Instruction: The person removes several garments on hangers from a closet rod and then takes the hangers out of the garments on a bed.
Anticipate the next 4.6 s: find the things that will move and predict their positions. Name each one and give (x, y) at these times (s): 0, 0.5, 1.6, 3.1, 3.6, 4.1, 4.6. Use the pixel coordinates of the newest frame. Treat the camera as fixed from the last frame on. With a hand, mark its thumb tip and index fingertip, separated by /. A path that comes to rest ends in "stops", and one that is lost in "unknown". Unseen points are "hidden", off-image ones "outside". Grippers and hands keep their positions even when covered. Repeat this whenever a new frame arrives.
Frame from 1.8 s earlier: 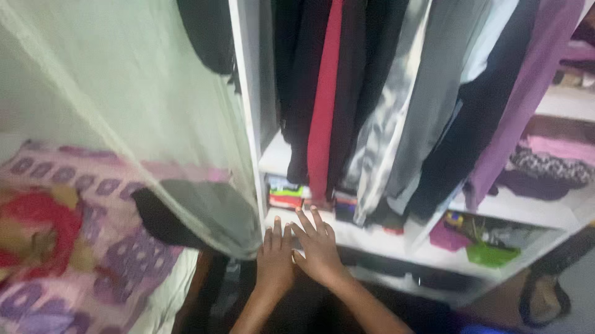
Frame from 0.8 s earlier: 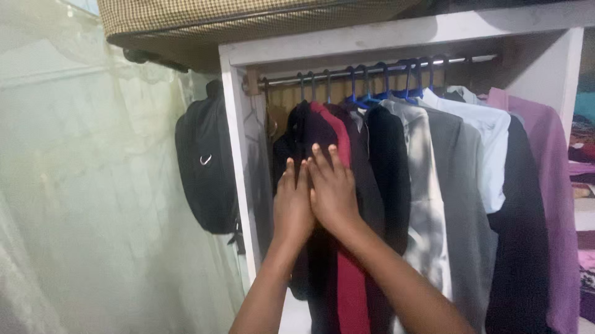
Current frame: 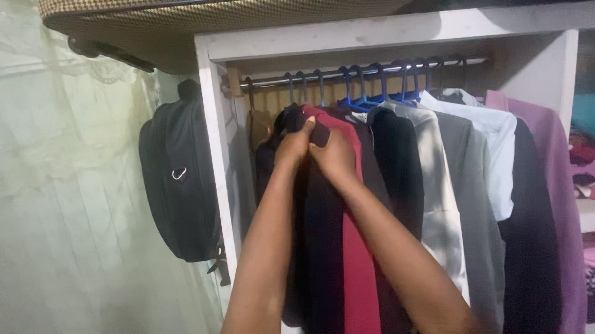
dark navy jacket: (318, 237) (319, 231) (322, 261) outside outside outside outside
light blue plastic hanger: (291, 93) (287, 93) (290, 102) (493, 282) outside outside outside
left hand: (311, 120)/(300, 141) (319, 112)/(313, 125) (343, 123)/(329, 137) (476, 290)/(428, 308) outside outside outside
right hand: (310, 144)/(328, 131) (327, 135)/(326, 125) (342, 146)/(357, 136) outside outside outside outside

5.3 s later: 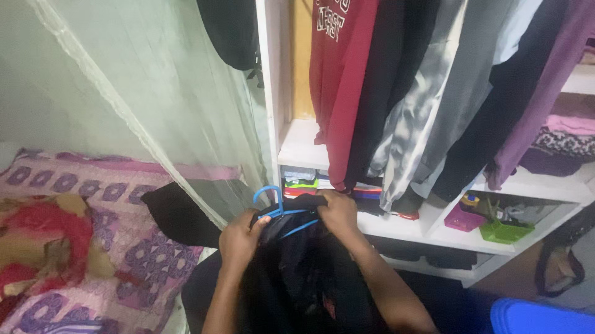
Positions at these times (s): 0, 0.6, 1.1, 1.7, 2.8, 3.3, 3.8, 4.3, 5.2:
dark navy jacket: (293, 278) (288, 273) (284, 281) (290, 280) (294, 288) (285, 289) (284, 291) (289, 284) (286, 290)
light blue plastic hanger: (281, 215) (276, 208) (270, 216) (259, 216) (250, 226) (246, 232) (257, 228) (262, 230) (271, 241)
left hand: (267, 218)/(256, 211) (264, 213)/(255, 210) (269, 225)/(253, 227) (251, 219)/(238, 220) (253, 227)/(240, 217) (249, 234)/(238, 229) (261, 231)/(250, 223) (268, 236)/(260, 226) (257, 249)/(252, 245)
right hand: (322, 205)/(317, 192) (316, 213)/(333, 186) (313, 205)/(320, 187) (322, 204)/(323, 193) (341, 204)/(326, 198) (331, 202)/(322, 198) (300, 228)/(328, 200) (325, 199)/(313, 184) (323, 225)/(318, 208)

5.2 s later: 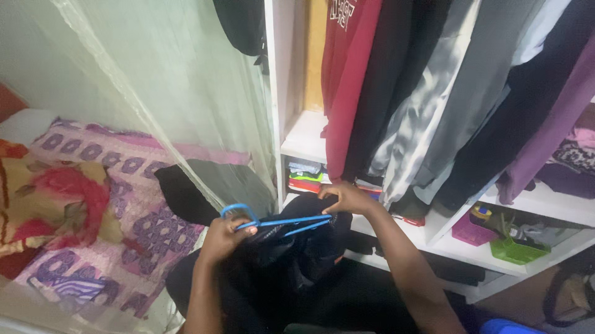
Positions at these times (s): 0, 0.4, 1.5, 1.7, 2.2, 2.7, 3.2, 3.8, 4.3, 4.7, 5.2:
dark navy jacket: (279, 274) (282, 274) (274, 292) (271, 287) (258, 293) (251, 289) (235, 275) (149, 240) (139, 229) (160, 217) (160, 208)
light blue plastic hanger: (270, 224) (263, 223) (270, 225) (260, 226) (204, 225) (185, 274) (178, 285) (125, 268) (69, 267) stops
left hand: (254, 229)/(251, 226) (245, 227)/(243, 227) (252, 226)/(253, 223) (245, 225)/(243, 219) (178, 238)/(186, 238) (169, 285)/(172, 278) (164, 289)/(164, 285) (113, 266)/(120, 264) (101, 223)/(93, 215) (135, 215)/(138, 206) (110, 199)/(108, 192)
right hand: (323, 215)/(320, 198) (328, 226)/(317, 208) (274, 230)/(266, 227) (269, 223)/(269, 214) (251, 236)/(253, 231) (239, 239)/(242, 229) (216, 234)/(223, 223) (133, 195)/(144, 186) (112, 194)/(120, 187) (116, 176)/(120, 172) (144, 162)/(145, 159)

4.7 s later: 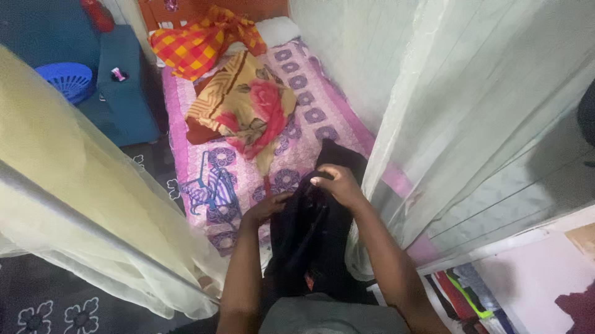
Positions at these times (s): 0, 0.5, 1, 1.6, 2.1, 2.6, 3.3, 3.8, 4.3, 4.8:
dark navy jacket: (309, 237) (329, 235) (318, 251) (335, 240) (347, 257) (346, 254) (346, 244) (345, 238) (354, 242) (353, 243)
left hand: (289, 204)/(296, 194) (288, 188)/(291, 178) (293, 187)/(290, 179) (268, 171)/(262, 168) (310, 173)/(299, 173) (309, 197)/(287, 166) (307, 201)/(294, 180) (308, 219)/(299, 191) (305, 221)/(306, 190) (337, 226)/(338, 203)
right hand: (313, 180)/(316, 174) (341, 177)/(341, 168) (328, 216)/(322, 189) (339, 182)/(351, 179) (313, 211)/(323, 190) (337, 207)/(332, 187) (347, 222)/(345, 175) (340, 185)/(329, 174) (326, 190)/(315, 175) (352, 204)/(343, 189)

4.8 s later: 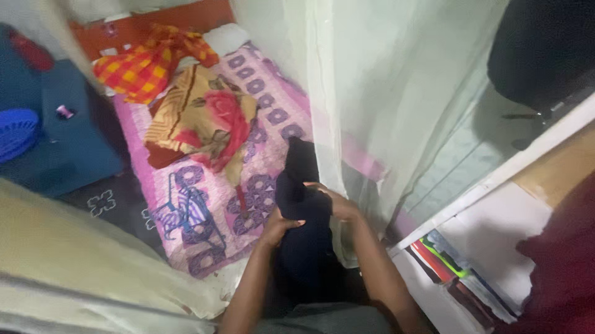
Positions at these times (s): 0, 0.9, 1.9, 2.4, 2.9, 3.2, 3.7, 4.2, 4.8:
dark navy jacket: (305, 241) (317, 194) (324, 206) stops
maroon lettered hoodie: (562, 264) (562, 264) (562, 264) (562, 264) (562, 264) (562, 264) outside outside outside
left hand: (302, 224)/(301, 201) (283, 157)/(264, 168) (371, 241)/(372, 237) (475, 301)/(475, 293) outside outside unknown
right hand: (314, 199)/(304, 185) (397, 160)/(364, 147) (387, 227)/(371, 219) (514, 291)/(508, 271) outside unknown

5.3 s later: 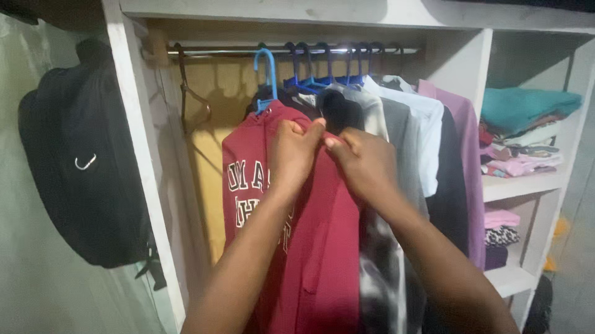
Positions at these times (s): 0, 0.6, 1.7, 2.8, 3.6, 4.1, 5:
maroon lettered hoodie: (307, 232) outside outside outside outside outside outside
light blue plastic hanger: (268, 100) (319, 216) outside outside outside outside outside
left hand: (323, 119)/(304, 135) (326, 216)/(302, 210) outside outside outside outside outside
right hand: (326, 139)/(341, 149) (467, 252)/(460, 268) outside outside outside outside outside

